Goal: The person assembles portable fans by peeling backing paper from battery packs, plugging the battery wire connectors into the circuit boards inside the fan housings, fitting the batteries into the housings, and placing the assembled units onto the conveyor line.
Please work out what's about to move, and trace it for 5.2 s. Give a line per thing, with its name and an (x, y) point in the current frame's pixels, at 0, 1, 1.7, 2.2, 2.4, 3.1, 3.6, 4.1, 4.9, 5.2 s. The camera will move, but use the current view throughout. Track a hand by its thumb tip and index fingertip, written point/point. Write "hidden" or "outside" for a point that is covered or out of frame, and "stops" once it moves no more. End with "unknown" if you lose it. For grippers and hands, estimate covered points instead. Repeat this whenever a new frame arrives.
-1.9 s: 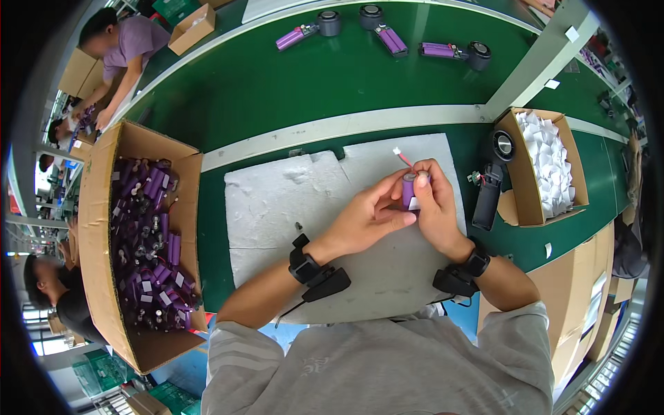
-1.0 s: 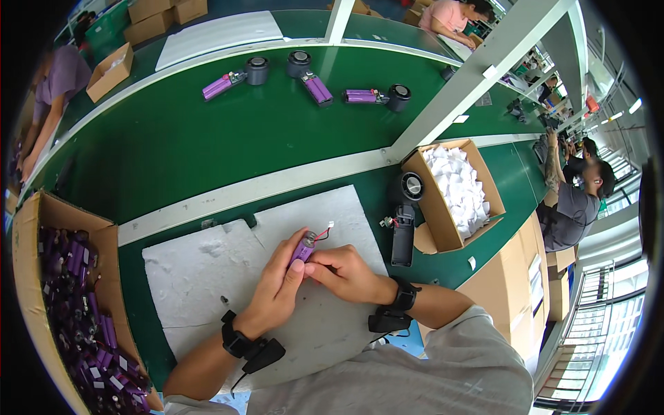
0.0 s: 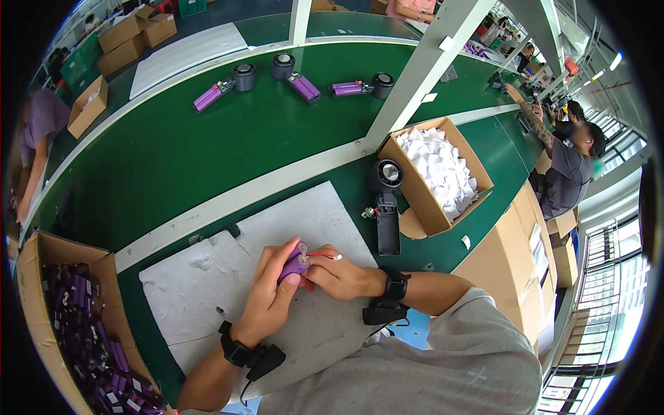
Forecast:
purple battery pack with wire connector: (295, 261) (287, 252) (289, 256) (290, 256) (291, 258) (261, 241) (293, 253) (306, 255) (330, 238) (311, 247)
black portable fan housing: hidden hidden (79, 208) (79, 208) (79, 208) (79, 208) (79, 208) (79, 208) (204, 160) (280, 263)
left hand: (298, 274)/(297, 240) (282, 260)/(288, 234) (292, 262)/(292, 233) (298, 264)/(295, 233) (297, 266)/(292, 233) (257, 243)/(265, 219) (308, 264)/(296, 231) (132, 157)/(104, 153) (163, 164)/(149, 154) (267, 229)/(232, 200)
right hand: (304, 275)/(304, 279) (293, 270)/(297, 276) (300, 266)/(302, 272) (308, 266)/(306, 273) (306, 267)/(300, 272) (335, 233)/(330, 236) (303, 250)/(287, 222) (304, 227)/(291, 222) (313, 212)/(307, 221) (297, 263)/(290, 245)

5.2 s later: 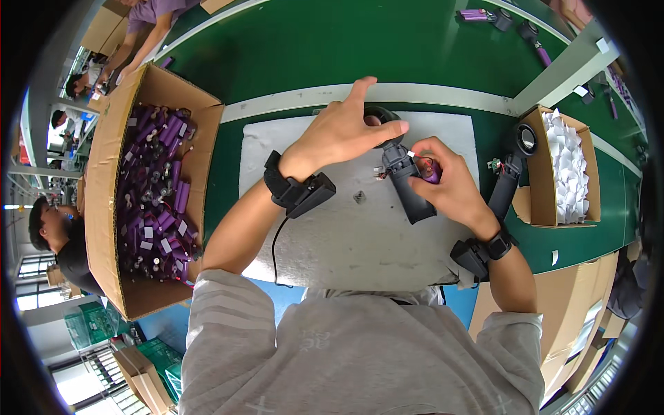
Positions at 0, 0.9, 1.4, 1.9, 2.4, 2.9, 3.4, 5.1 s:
purple battery pack with wire connector: (431, 171) (433, 192) (429, 199) (422, 203) (420, 204) (414, 198) hidden hidden
black portable fan housing: (399, 166) (391, 168) (387, 172) (386, 174) (390, 174) (384, 176) stops
left hand: (398, 133)/(372, 95) (389, 189)/(396, 175) (385, 190)/(395, 178) (386, 198)/(395, 191) (384, 197)/(392, 191) (381, 194)/(383, 185) (391, 190)/(388, 186) (385, 195)/(393, 173)
right hand: (410, 180)/(411, 160) (412, 190)/(410, 178) (410, 197)/(410, 186) (406, 198)/(406, 189) (400, 199)/(401, 191) (403, 198)/(401, 185) (401, 192)/(403, 184) (408, 193)/(406, 188)

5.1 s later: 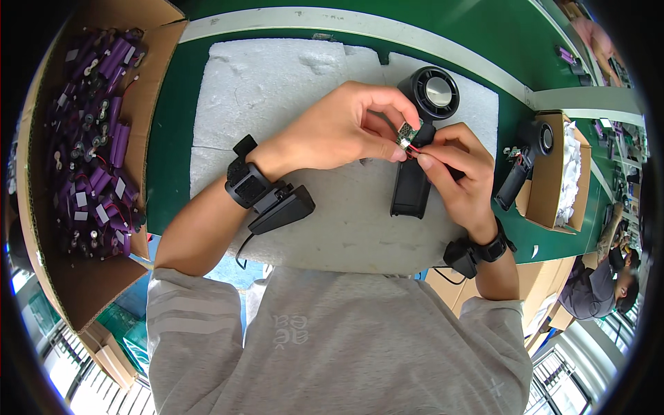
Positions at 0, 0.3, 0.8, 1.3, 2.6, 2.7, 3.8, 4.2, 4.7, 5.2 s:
purple battery pack with wire connector: hidden hidden hidden (435, 180) (445, 167) (447, 166) (440, 183) stops
left hand: (400, 160)/(412, 133) (399, 155)/(414, 128) (401, 155)/(417, 133) (399, 148)/(427, 128) (397, 147)/(420, 137) (398, 148)/(420, 136) (401, 160)/(417, 130) (401, 155)/(410, 129) (403, 156)/(413, 127) (405, 157)/(417, 126)
right hand: (421, 161)/(419, 153) (422, 162)/(422, 157) (420, 161)/(423, 157) (422, 158)/(425, 146) (418, 151)/(426, 127) (418, 148)/(426, 126) (425, 153)/(428, 138) stops

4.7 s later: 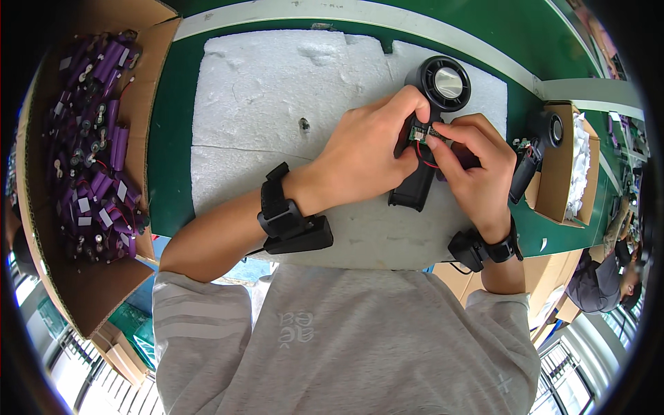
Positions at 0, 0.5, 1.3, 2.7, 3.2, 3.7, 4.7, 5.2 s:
purple battery pack with wire connector: (444, 171) (444, 174) (444, 178) (437, 174) (410, 162) (407, 157) (405, 152) (407, 148)
black portable fan housing: (425, 133) (430, 132) (422, 135) (397, 105) (403, 108) (406, 108) (408, 107) (411, 105)
left hand: (409, 149)/(419, 119) (411, 150)/(423, 118) (416, 140)/(436, 135) (397, 131)/(416, 101) (399, 121)/(416, 100) (398, 117)/(420, 102) (401, 144)/(419, 106) (399, 150)/(415, 111)
right hand: (430, 142)/(436, 127) (431, 142)/(436, 126) (432, 152)/(443, 140) (457, 227)/(429, 139) (412, 197)/(417, 133) (409, 190)/(411, 146) (401, 185)/(414, 146) (404, 187)/(409, 133)

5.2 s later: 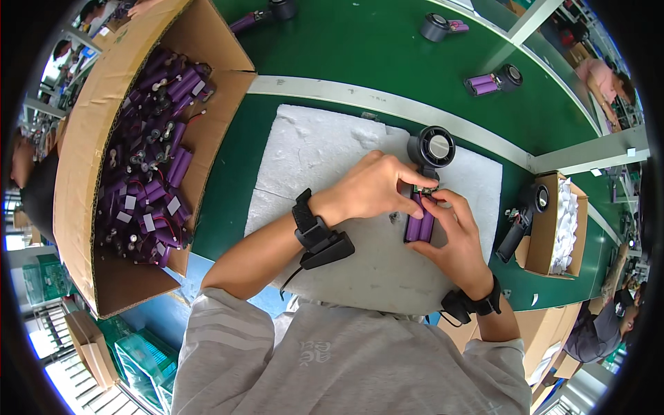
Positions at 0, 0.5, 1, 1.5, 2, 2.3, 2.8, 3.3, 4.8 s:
purple battery pack with wire connector: (420, 219) (472, 84) stops
black portable fan housing: (426, 183) (466, 64) stops
purple battery pack with wire connector: hidden hidden hidden hidden (434, 155) (445, 173) (437, 172) (445, 169) (444, 177)
small white backing paper: hidden hidden hidden hidden (438, 155) (443, 178) (432, 178) (440, 173) (440, 183)
left hand: (416, 217)/(430, 187) (411, 156)/(411, 122) (275, 73)/(260, 56) (218, 83)/(204, 79) (418, 178)/(430, 130) (444, 196)/(453, 162) (440, 190)/(444, 170) (429, 176)/(452, 156) (433, 188)/(455, 161)
right hand: (416, 248)/(424, 204) (446, 143)/(457, 110) (430, 192)/(431, 185) (425, 194)/(426, 191) (438, 187)/(429, 177) (452, 179)/(450, 157) (452, 180)/(452, 161) (462, 179)/(460, 162) (470, 180)/(463, 160)

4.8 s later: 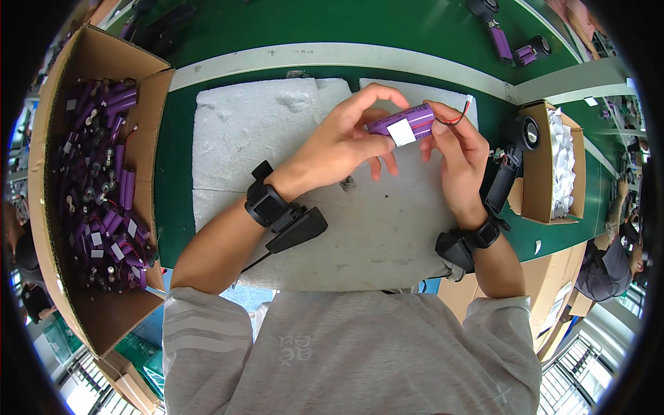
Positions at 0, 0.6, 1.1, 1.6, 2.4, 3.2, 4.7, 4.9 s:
purple battery pack with wire connector: (403, 124) (408, 117) (412, 128) (409, 122) (406, 126) (407, 125) (429, 137) (432, 137)
black portable fan housing: (166, 25) (166, 25) (166, 25) (166, 25) (166, 25) (166, 25) (433, 169) (423, 159)
small white backing paper: (402, 132) hidden hidden hidden hidden (530, 240) stops
left hand: (389, 141)/(412, 103) (402, 136)/(417, 99) (411, 151)/(430, 113) (410, 152)/(425, 102) (405, 151)/(419, 107) (413, 160)/(412, 97) (368, 183)/(372, 154) (371, 172)/(373, 155)
right hand: (436, 123)/(424, 101) (411, 132)/(406, 149) (419, 144)/(407, 155) (416, 140)/(407, 152) (412, 148)/(409, 153) (415, 127)/(404, 100) (403, 149)/(422, 128) (406, 143)/(423, 124)

